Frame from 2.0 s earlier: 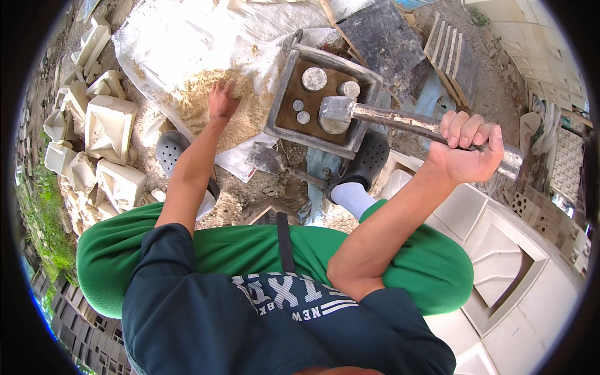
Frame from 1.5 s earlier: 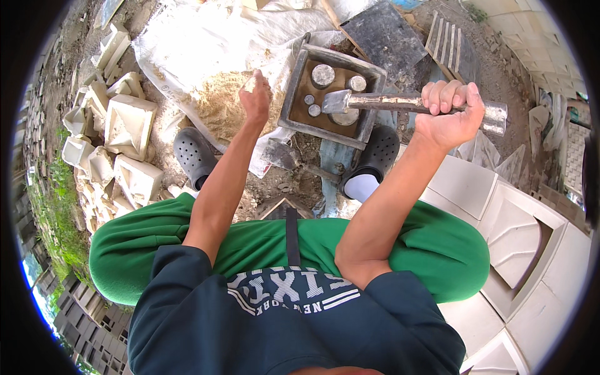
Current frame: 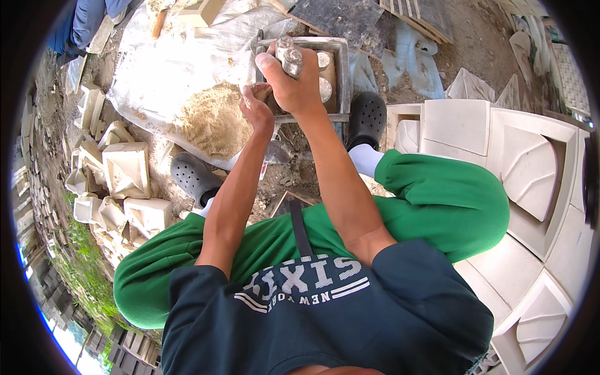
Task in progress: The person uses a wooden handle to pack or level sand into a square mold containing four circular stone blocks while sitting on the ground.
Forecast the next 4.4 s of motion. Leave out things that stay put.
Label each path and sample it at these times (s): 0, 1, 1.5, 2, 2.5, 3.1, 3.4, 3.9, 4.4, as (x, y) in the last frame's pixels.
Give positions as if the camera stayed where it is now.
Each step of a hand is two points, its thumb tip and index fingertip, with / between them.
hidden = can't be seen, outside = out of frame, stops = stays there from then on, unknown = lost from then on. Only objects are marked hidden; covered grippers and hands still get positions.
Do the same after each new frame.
flat-headed tamping bar: (288, 60) (305, 56) (287, 67) (303, 69) (292, 71) (275, 74) (284, 74) (277, 77) (286, 71)
left hand: (253, 84)/(265, 85) (259, 60)/(263, 64) (251, 86)/(250, 82) (262, 102)/(249, 80) (291, 126)/(256, 83) stops
right hand: (262, 55)/(263, 66) (274, 37)/(277, 57) (269, 45)/(268, 55) (295, 36)/(306, 56) (284, 35)/(296, 52) (263, 44)/(263, 48) (275, 51)/(280, 58) (265, 57)/(268, 63) (274, 45)/(279, 53)

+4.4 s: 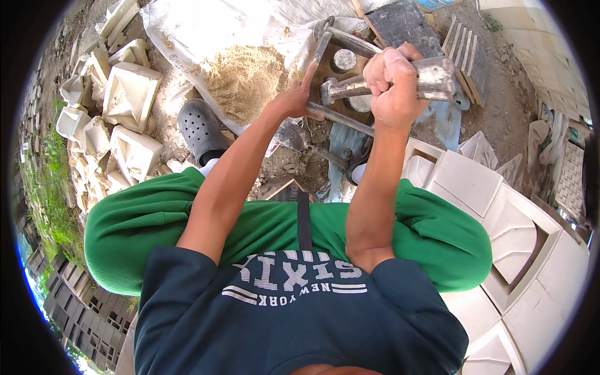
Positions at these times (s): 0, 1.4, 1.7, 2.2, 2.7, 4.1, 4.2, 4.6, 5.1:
flat-headed tamping bar: (386, 83) (370, 72) (383, 76) (371, 75) (372, 76) (380, 80) (358, 76) (362, 81) (361, 80)
right hand: (390, 55)/(388, 64) (369, 47)/(370, 49) (382, 46)/(379, 52) (372, 46)/(373, 57) (372, 51)/(371, 61) (384, 57)/(381, 70) (350, 52)/(347, 62) (356, 62)/(358, 74) (367, 54)/(372, 72)

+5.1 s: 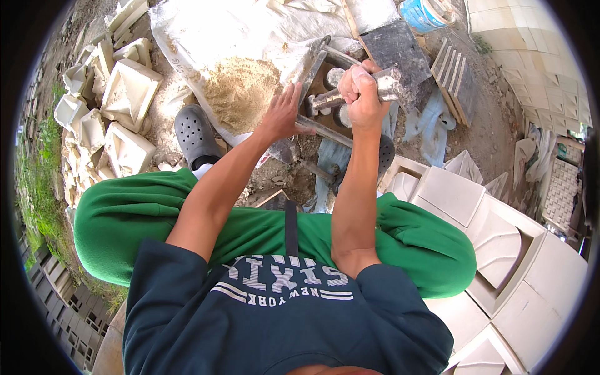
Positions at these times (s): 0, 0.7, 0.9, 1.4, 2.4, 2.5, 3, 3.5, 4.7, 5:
flat-headed tamping bar: (352, 94) (357, 94) (358, 97) (364, 97) (350, 82) (358, 83) (373, 87) (369, 89) (356, 132) (370, 129)
left hand: (314, 133)/(300, 82) (314, 132)/(297, 83) (314, 134)/(296, 83) (314, 133)/(297, 82) (312, 135)/(295, 86) (311, 135)/(294, 85) (311, 137)/(293, 86) (310, 137)/(292, 108) (314, 79)/(310, 82) (313, 81)/(308, 85)
right hand: (359, 71)/(363, 87) (353, 74)/(351, 82) (361, 78)/(359, 91) (371, 77)/(374, 96) (348, 54)/(347, 57) (358, 53)/(356, 56) (384, 58)/(382, 69) (381, 66)/(379, 77) (363, 124)/(361, 140) (374, 130)/(369, 143)

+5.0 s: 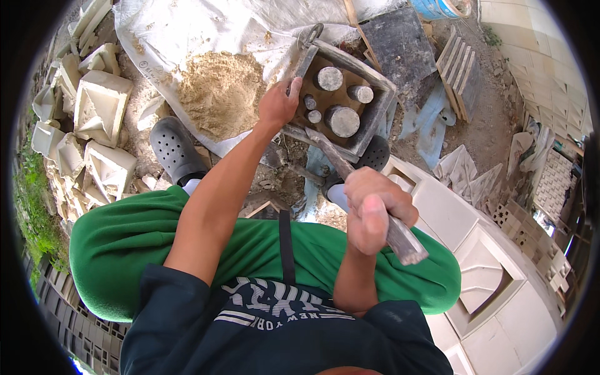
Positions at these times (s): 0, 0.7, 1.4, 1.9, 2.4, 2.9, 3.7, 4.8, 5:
flat-headed tamping bar: (364, 189) (365, 168) (345, 154) (356, 186) (360, 190) (348, 188) (351, 173) (351, 171) (346, 162)
left hand: (298, 80)/(293, 82) (294, 79)/(289, 86) (295, 79)/(292, 86) (299, 79)/(294, 84) (319, 100)/(293, 66) (318, 101)/(293, 70) (320, 98)/(299, 82) (315, 97)/(289, 82) (316, 96)/(287, 81)
right hand: (368, 195)/(362, 205) (368, 170)/(367, 179) (354, 139)/(348, 156) (372, 199)/(370, 207) (370, 207)/(371, 209) (358, 184)/(352, 189) (399, 174)/(371, 186) (350, 171)/(354, 182) (350, 154)/(349, 166)

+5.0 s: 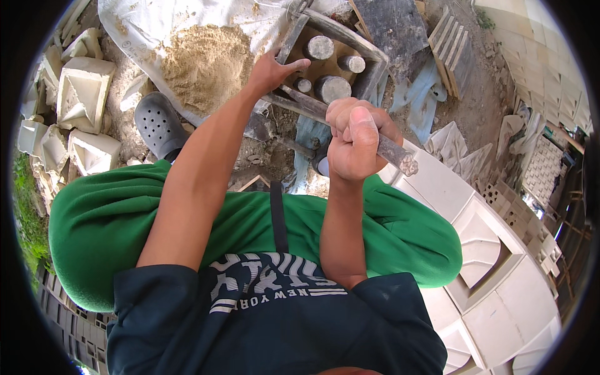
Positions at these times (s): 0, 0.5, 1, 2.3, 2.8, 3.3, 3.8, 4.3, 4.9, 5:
flat-headed tamping bar: (349, 125) (358, 142) (358, 132) (357, 142) (343, 123) (384, 153) (408, 134) (363, 96) (370, 96) (355, 89)
left hand: (309, 66)/(277, 52) (310, 67)/(284, 54) (310, 69)/(286, 55) (310, 64)/(289, 57) (306, 65)/(281, 53) (310, 63)/(287, 54) (309, 61)/(286, 58) (311, 65)/(287, 53) stops
right hand: (353, 116)/(351, 129) (375, 138)/(365, 152) (380, 124)/(368, 139) (352, 135)/(350, 148) (354, 110)/(343, 122) (417, 143)/(390, 149) (436, 126)/(420, 134) (377, 77)/(372, 92) (383, 75)/(376, 92) (362, 66)/(357, 84)

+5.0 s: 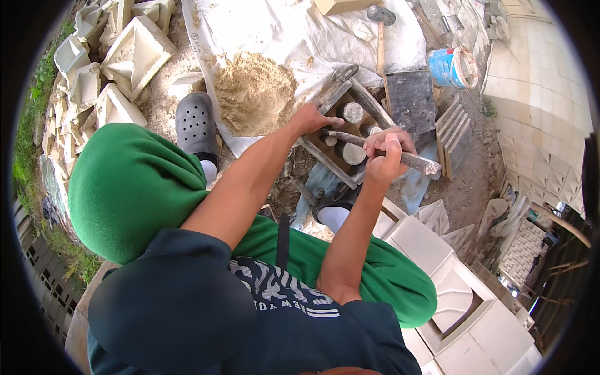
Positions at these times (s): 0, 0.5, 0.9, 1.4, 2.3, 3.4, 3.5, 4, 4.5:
flat-headed tamping bar: (382, 150) (391, 158) (376, 153) (386, 153) (398, 154) (388, 146) (388, 148) (418, 188) (378, 149)
left hand: (342, 126)/(325, 109) (340, 124)/(325, 110) (344, 127)/(325, 111) (343, 125)/(325, 109) (342, 124)/(326, 108) (340, 119)/(325, 111) (325, 100)/(316, 109) (316, 100)/(309, 110) (313, 100)/(309, 114)
right hand: (392, 135)/(384, 147) (406, 149)/(399, 162) (371, 138)/(368, 153) (408, 143)/(403, 155) (427, 150)/(419, 158) (410, 134)/(410, 136) (421, 143)/(416, 145) (466, 202)/(451, 201) (387, 139)/(383, 149)

